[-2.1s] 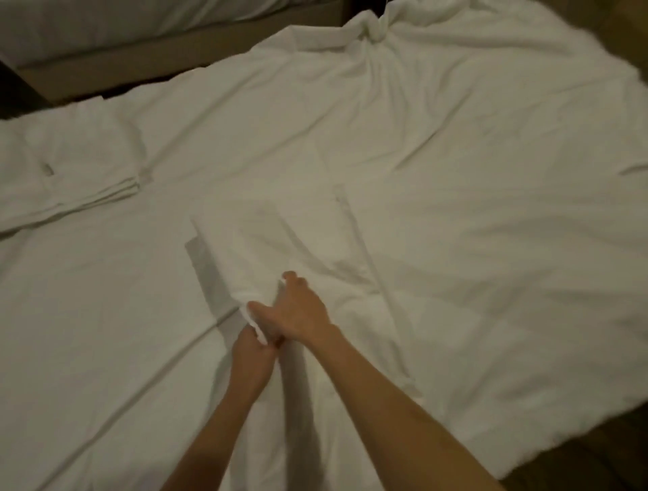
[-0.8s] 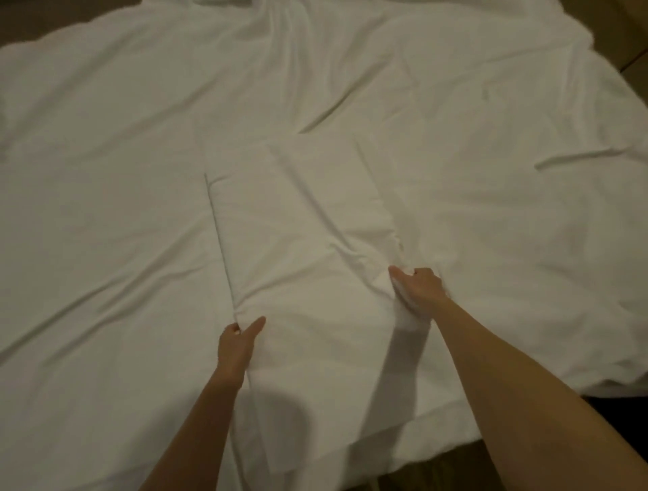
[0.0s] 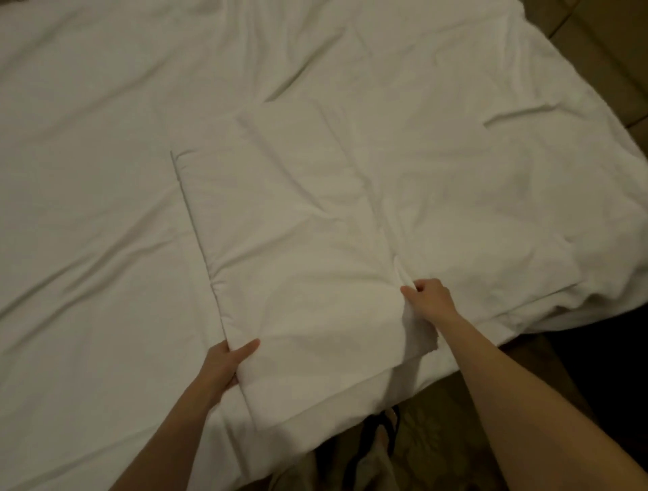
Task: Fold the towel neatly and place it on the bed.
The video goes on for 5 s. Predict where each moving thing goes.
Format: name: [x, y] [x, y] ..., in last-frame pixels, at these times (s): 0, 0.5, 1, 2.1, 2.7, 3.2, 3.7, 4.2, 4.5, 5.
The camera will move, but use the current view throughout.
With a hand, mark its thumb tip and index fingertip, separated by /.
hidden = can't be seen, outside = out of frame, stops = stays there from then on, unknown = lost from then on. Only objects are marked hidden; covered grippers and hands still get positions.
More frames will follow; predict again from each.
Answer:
white towel: [309, 253] [301, 250] [294, 234] [324, 205] [469, 155] [450, 203] [455, 202] [462, 199] [458, 210] [453, 175]
left hand: [259, 343]/[255, 341] [232, 275]/[228, 281] [209, 185]/[195, 201] [279, 212]/[285, 206] [438, 180]/[395, 210] [424, 232]/[401, 250] [448, 281]/[434, 287] [402, 204]/[378, 212] [364, 168]/[352, 173] [395, 147]/[383, 155]
right hand: [403, 287]/[404, 294] [351, 200]/[368, 196] [307, 122]/[325, 129] [250, 178]/[269, 180] [485, 95]/[480, 82] [524, 224]/[507, 236] [550, 249]/[540, 248] [499, 173]/[513, 157] [431, 118]/[427, 105] [350, 151]/[348, 143]

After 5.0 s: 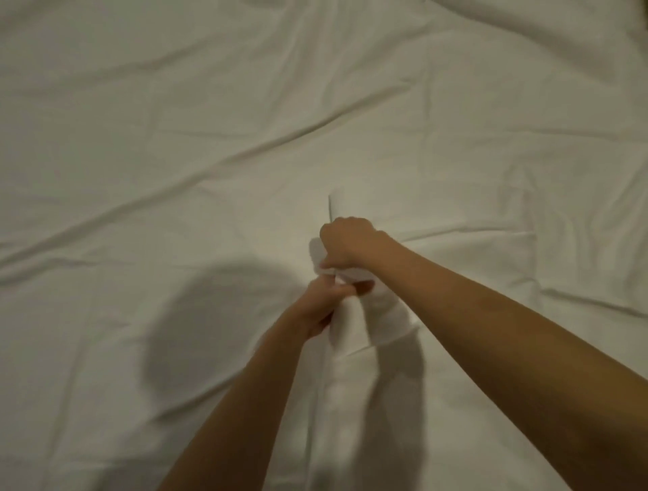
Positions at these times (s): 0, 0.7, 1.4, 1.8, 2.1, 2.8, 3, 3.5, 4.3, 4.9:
white towel: [425, 364] [437, 338] [430, 326] [429, 325] [436, 319] [431, 349] [431, 352] [425, 339] [427, 343] [487, 343]
left hand: [372, 287]/[366, 275] [364, 224]/[373, 224] [353, 172]/[355, 182] [388, 201]/[389, 212] [389, 198]/[393, 183] [373, 229]/[360, 211] [395, 275]/[377, 271] [332, 233]/[328, 241] [370, 229]/[363, 232] [406, 106]/[369, 111]
right hand: [321, 258]/[330, 243] [369, 231]/[372, 212] [412, 197]/[437, 203] [526, 191]/[535, 217] [517, 213]/[505, 235] [476, 226]/[490, 194] [389, 271]/[401, 265] [391, 232]/[413, 229] [487, 233]/[494, 233] [645, 131]/[637, 149]

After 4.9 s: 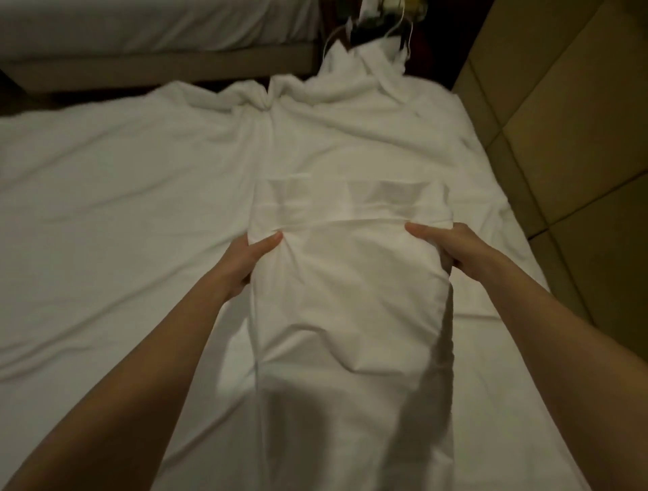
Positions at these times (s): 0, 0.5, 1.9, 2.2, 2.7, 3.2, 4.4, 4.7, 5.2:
white towel: [352, 344] outside [307, 272] [305, 271] [302, 278] [300, 275] [311, 281] [307, 273] [304, 269]
left hand: [290, 232]/[280, 230] [168, 21]/[159, 1] [252, 323]/[236, 319] [257, 337]/[254, 324] [262, 339]/[261, 332] [248, 361]/[244, 359] [297, 360]/[303, 360] [287, 353]/[292, 356] [230, 282]/[221, 280]
right hand: [404, 227]/[414, 232] [461, 31]/outside [295, 327]/[302, 323] [293, 337]/[301, 332] [289, 390]/[296, 348] [301, 389]/[299, 389] [371, 355]/[385, 357] [365, 360]/[375, 360] [268, 264]/[269, 256]

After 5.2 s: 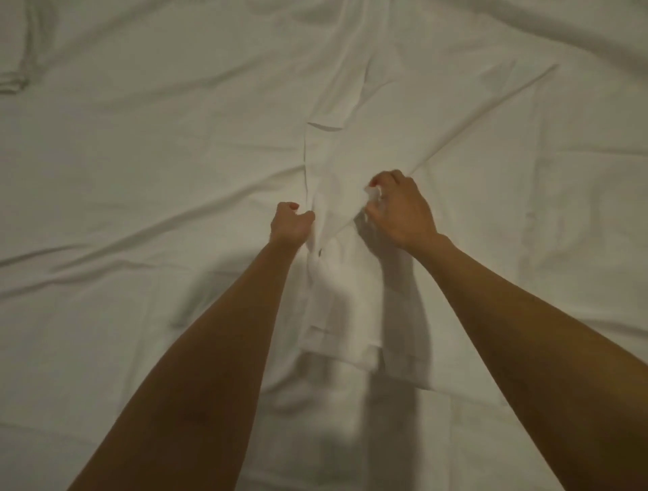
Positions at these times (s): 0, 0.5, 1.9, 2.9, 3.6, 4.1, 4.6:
white towel: [420, 218] [427, 213] [432, 228] [437, 228] [429, 319] [428, 339] [446, 404]
left hand: [310, 215]/[297, 211] [352, 202]/[341, 181] [312, 271]/[303, 266] [319, 293]/[319, 301] [329, 428]/[313, 413] [322, 446]/[312, 424] [321, 489]/[324, 421]
right hand: [370, 201]/[370, 189] [380, 133]/[373, 152] [498, 282]/[501, 300] [505, 342]/[527, 353] [491, 456]/[501, 456] [484, 479]/[505, 474] outside/[539, 478]

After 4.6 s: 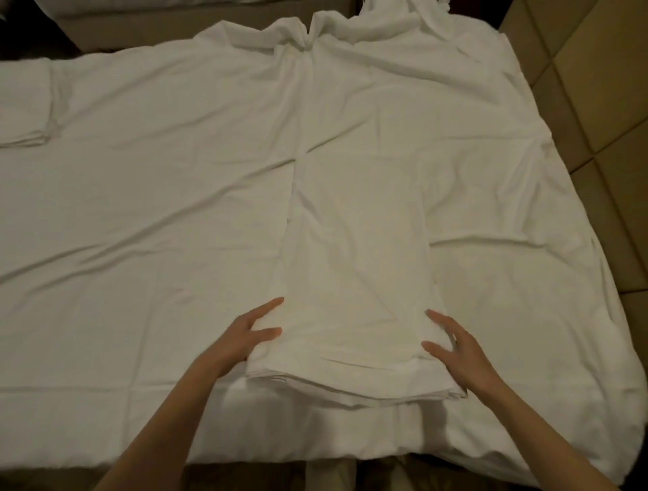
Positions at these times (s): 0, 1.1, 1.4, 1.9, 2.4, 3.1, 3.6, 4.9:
white towel: [356, 273] [356, 194] [358, 198] [357, 199] [358, 200] [357, 208] [357, 207] outside
left hand: [286, 328]/[286, 298] [308, 180]/[285, 186] [318, 216]/[309, 217] [309, 230]/[302, 230] [318, 186]/[304, 162] [338, 215]/[335, 196] [311, 206]/[285, 209] outside
right hand: [422, 344]/[422, 315] [366, 176]/[379, 156] [340, 203]/[341, 190] [356, 205]/[360, 186] [370, 195]/[378, 174] [374, 214]/[380, 194] [395, 201]/[427, 192] [16, 49]/[88, 72]

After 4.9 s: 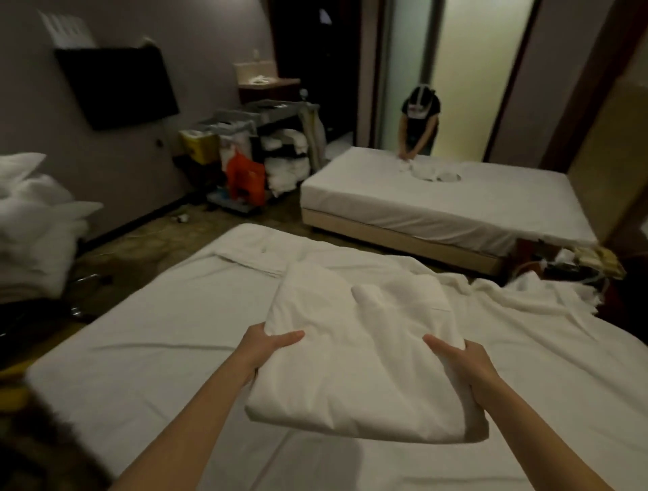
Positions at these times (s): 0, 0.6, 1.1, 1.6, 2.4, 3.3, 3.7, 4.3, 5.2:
white towel: [367, 354] [123, 295] [45, 252] [14, 219] [57, 182] [109, 194] [133, 190] [156, 197] [251, 224]
left hand: [311, 331]/[295, 329] [50, 281]/[53, 284] outside outside [29, 164]/[45, 170] [98, 173]/[111, 178] [131, 170]/[142, 175] [154, 177]/[163, 181] [239, 215]/[244, 219]
right hand: [425, 336]/[433, 343] [174, 270]/[199, 280] [82, 222]/[125, 231] [42, 201]/[82, 213] [75, 172]/[100, 184] [119, 193]/[133, 204] [140, 195]/[147, 205] [162, 205]/[167, 216] [270, 224]/[274, 231]

